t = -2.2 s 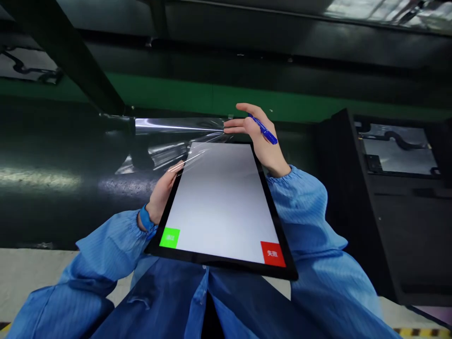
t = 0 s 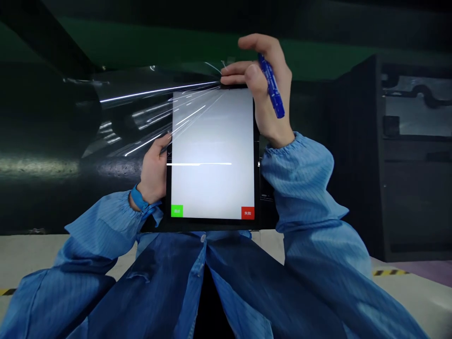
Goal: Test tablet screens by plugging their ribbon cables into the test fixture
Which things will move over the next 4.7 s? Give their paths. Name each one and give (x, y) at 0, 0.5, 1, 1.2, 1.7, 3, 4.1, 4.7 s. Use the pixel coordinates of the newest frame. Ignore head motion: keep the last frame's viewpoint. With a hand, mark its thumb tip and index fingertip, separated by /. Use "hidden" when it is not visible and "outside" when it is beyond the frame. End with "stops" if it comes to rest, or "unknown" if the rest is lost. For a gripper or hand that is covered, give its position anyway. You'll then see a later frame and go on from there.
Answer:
tablet screen panel: (213, 153) (211, 149) (213, 148) (213, 150) (211, 148) (202, 152) hidden (192, 195)
blue marker pen: (271, 86) (276, 86) (297, 81) (292, 85) (390, 87) (283, 181) (289, 151) (253, 185)
clear protective film: (155, 115) (156, 112) (145, 118) (143, 106) (213, 154) (202, 150) hidden hidden
left hand: (172, 146)/(171, 138) (170, 135)/(184, 133) (169, 141)/(187, 136) (170, 139)/(183, 142) (172, 140)/(184, 133) (163, 137)/(175, 142) unknown
right hand: (244, 64)/(242, 45) (245, 61)/(245, 37) (266, 48)/(258, 20) (258, 60)/(256, 9) unknown

